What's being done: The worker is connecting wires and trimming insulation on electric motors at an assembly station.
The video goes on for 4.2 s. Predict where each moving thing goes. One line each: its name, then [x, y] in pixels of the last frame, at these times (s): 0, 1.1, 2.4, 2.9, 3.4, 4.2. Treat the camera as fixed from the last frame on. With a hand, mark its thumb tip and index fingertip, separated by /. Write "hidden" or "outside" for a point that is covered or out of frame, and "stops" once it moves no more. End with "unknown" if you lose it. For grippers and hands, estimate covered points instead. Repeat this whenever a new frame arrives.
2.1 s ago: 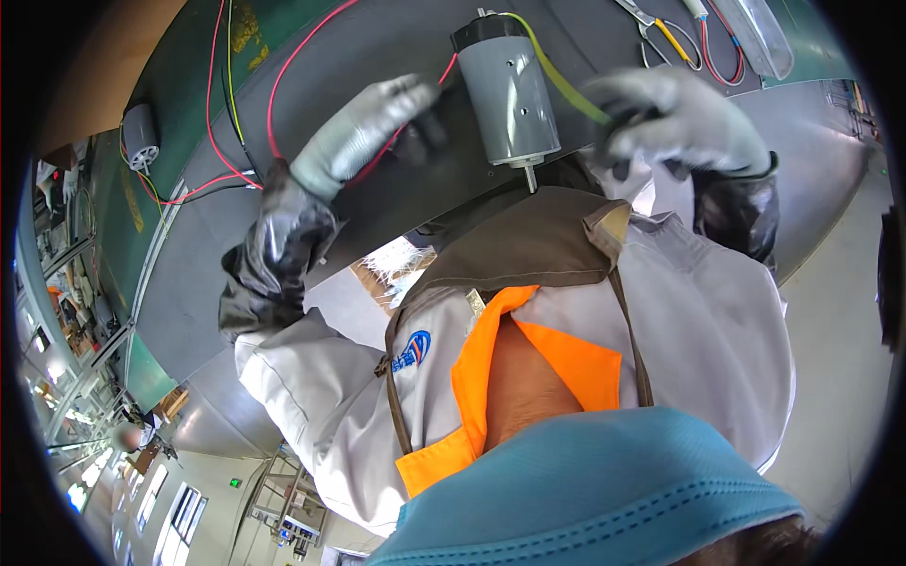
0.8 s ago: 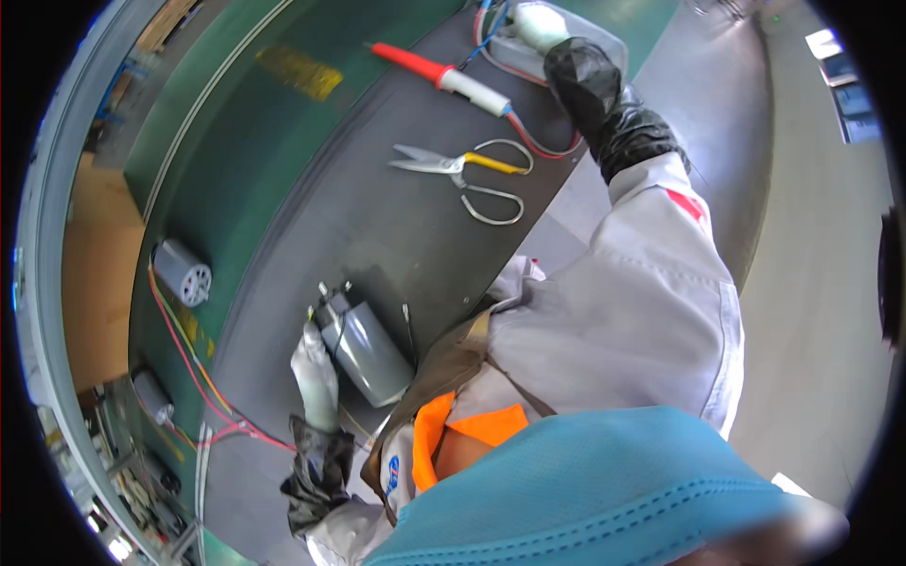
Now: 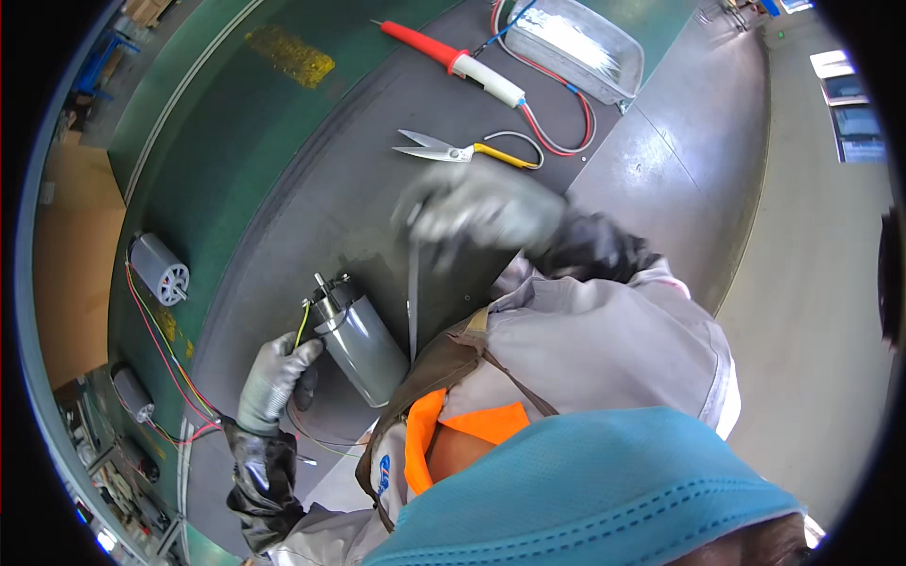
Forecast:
gray electric motor with wires: [361, 344] [348, 369] [362, 355] [373, 373] [361, 361] [372, 362]
yellow-handled scissors: [464, 153] [464, 153] [464, 153] [464, 153] [466, 166] [406, 264]
white zip tie: [413, 290] [310, 291] [334, 257] [349, 295] [334, 254] [338, 293]
left hand: [320, 342]/[318, 356] [304, 324]/[306, 313] [345, 300]/[334, 299] [354, 334]/[349, 308] [351, 297]/[348, 270] [270, 318]/[274, 281]
right hand: [429, 220]/[410, 225] [310, 296]/[290, 268] [319, 195]/[312, 206] [298, 263]/[292, 276] [505, 215]/[482, 174] [437, 297]/[402, 250]

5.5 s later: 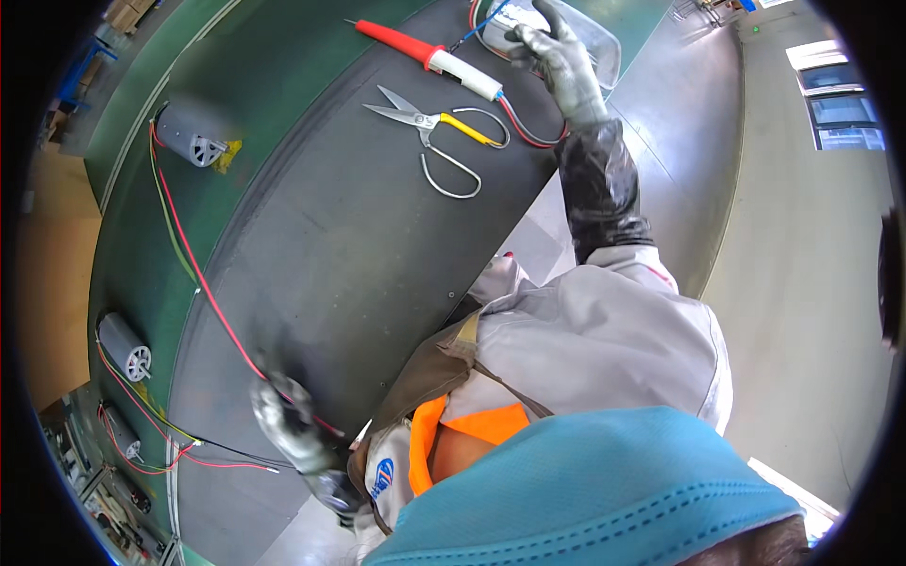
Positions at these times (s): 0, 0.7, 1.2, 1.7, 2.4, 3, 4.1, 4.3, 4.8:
red and white test probe: [432, 58] [432, 58] [432, 58] [432, 58] [395, 64] [316, 110] [498, 32] stops
blue test lead with clip: [464, 40] [394, 219] [382, 191] [387, 192] [399, 198] [412, 197] [407, 78] [407, 78] hidden
left hand: [283, 386]/[265, 361] [335, 273]/[333, 247] [318, 246]/[328, 219] [332, 231]/[354, 211] [326, 244]/[340, 224] [339, 249]/[349, 235] [230, 393]/[234, 407] [255, 316]/[241, 313] [370, 178]/[345, 148]
right hand: [515, 32]/[510, 14] [391, 232]/[352, 202] [378, 230]/[352, 157] [378, 224]/[346, 169] [418, 73]/[407, 44] [344, 102]/[324, 88] [471, 106]/[464, 99] [402, 98]/[381, 82] outside

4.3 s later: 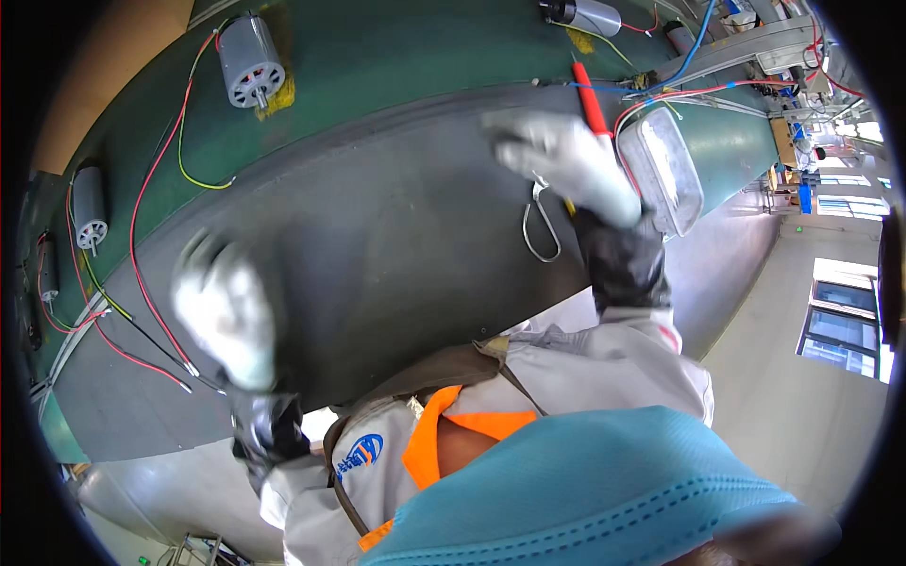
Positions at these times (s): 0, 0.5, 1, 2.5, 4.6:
gray electric motor with wires: [583, 14] [563, 8] [558, 0] [420, 292] [403, 326]
left hand: [248, 258]/[237, 246] [427, 196]/[423, 154] [438, 188]/[438, 159] [367, 246]/[366, 223] [330, 300]/[345, 290]
right hand: [504, 147]/[493, 117] [577, 31]/outside [561, 3]/outside [463, 224]/[445, 190] [436, 309]/[414, 291]

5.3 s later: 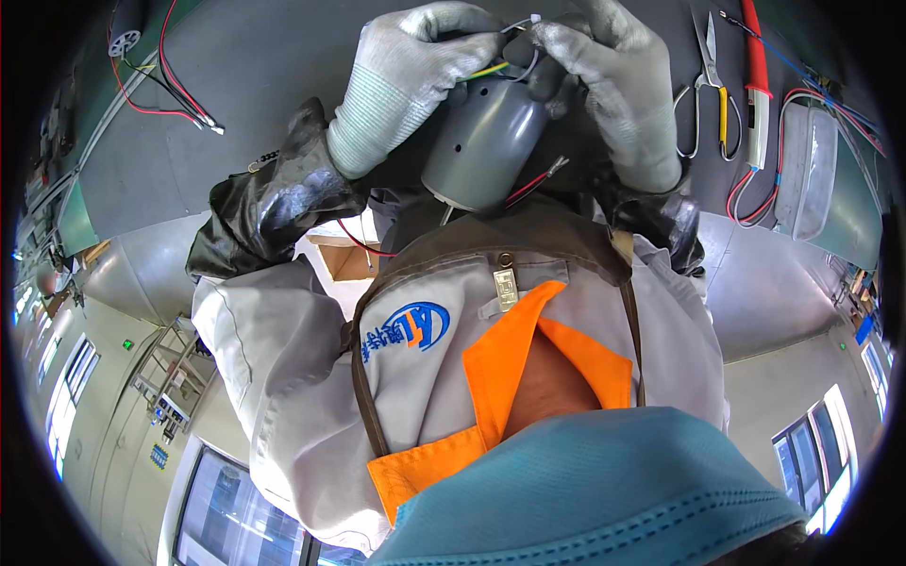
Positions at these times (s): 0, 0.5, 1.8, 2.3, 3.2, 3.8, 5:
gray electric motor with wires: [487, 139] [501, 140] [506, 144] [515, 157] [516, 141] [536, 142] [499, 162]
yellow-handled scissors: [712, 78] [712, 78] [712, 78] [712, 78] [712, 78] [712, 85] [680, 107]
white zip tie: [531, 23] [589, 42] [578, 36] [574, 52] [582, 58] [637, 52] hidden
left hand: [482, 49]/[487, 30] [529, 40]/[531, 25] [546, 47]/[552, 40] [553, 59]/[563, 22] [532, 82]/[550, 63] [557, 81]/[573, 54] [405, 104]/[434, 44]
right hand: [540, 26]/outside [607, 46]/outside [587, 41]/outside [594, 54]/[595, 29] [634, 46]/[591, 51] [708, 82]/[726, 63] [658, 148]/[671, 114]

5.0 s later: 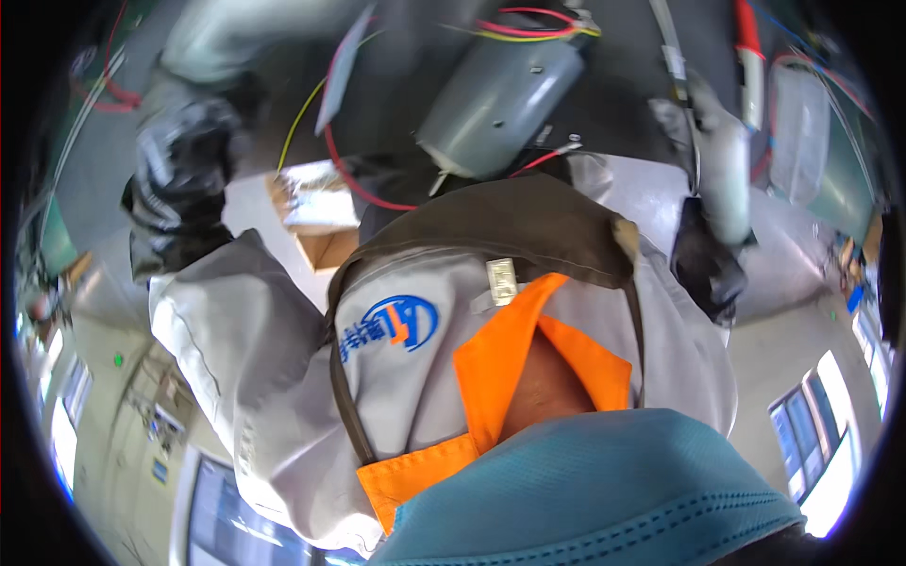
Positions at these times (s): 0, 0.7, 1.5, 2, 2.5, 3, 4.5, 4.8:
gray electric motor with wires: [503, 99] outside hidden hidden hidden hidden hidden hidden
yellow-handled scissors: [677, 68] [720, 32] [691, 45] stops
red and white test probe: [750, 54] [750, 54] [750, 54] [750, 54] [750, 54] [750, 54] [760, 65] [773, 68]
blue test lead with clip: hidden hidden [505, 24] [565, 3] [564, 3] [558, 4] [541, 6] [523, 30]
left hand: [390, 36]/outside outside [375, 137]/[402, 137] outside outside outside outside outside
right hand: [658, 107]/[669, 73] outside [541, 40]/[533, 39] [547, 14]/outside outside outside [753, 85]/[774, 73] [601, 111]/[578, 22]

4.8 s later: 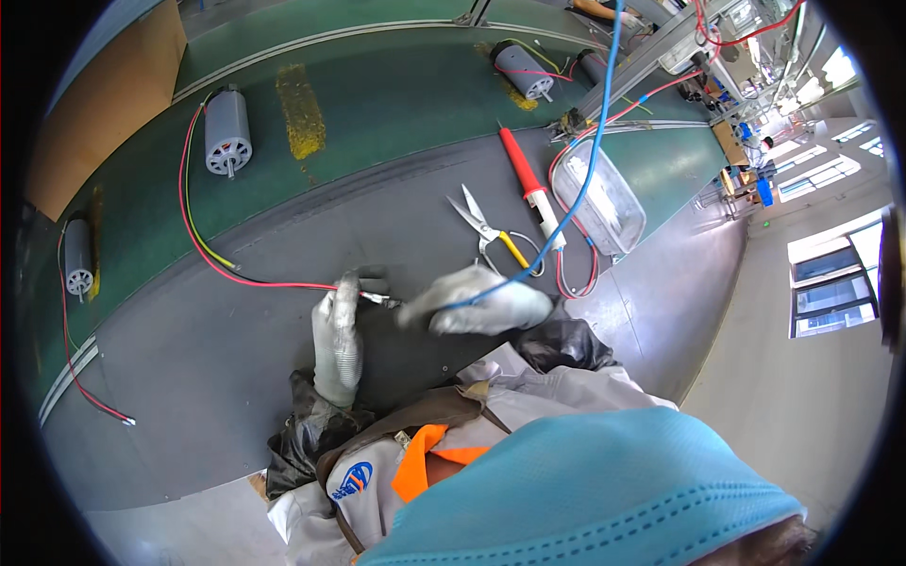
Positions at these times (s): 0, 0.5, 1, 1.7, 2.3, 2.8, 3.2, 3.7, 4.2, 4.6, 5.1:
gray electric motor with wires: [522, 69] [522, 69] [528, 85] [415, 217] [372, 309] [355, 309] [389, 322] [401, 322] [389, 313] [370, 334] [389, 332]
blue test lead with clip: [396, 303] [489, 148] hidden hidden hidden hidden hidden hidden hidden hidden hidden
white zip tie: hidden hidden hidden hidden hidden hidden hidden [626, 186] [412, 289] [344, 302] [392, 256]
left hand: [340, 281]/[367, 278] [193, 333]/[158, 332] [470, 276]/[485, 241] [394, 188]/[379, 145] [295, 278]/[292, 262] [295, 264]/[283, 279] [334, 280]/[331, 277] [354, 281]/[344, 313] [348, 274]/[335, 304] [310, 272]/[331, 286] [362, 280]/[357, 275]
right hand: [449, 332]/[417, 292] [471, 205]/[467, 192] [549, 93]/[558, 66] [438, 259]/[436, 220] [401, 322]/[381, 302] [477, 290]/[454, 287] [576, 172]/[577, 166] [626, 168]/[622, 167] [429, 270]/[407, 266] [397, 334]/[368, 330] [397, 255]/[386, 229]

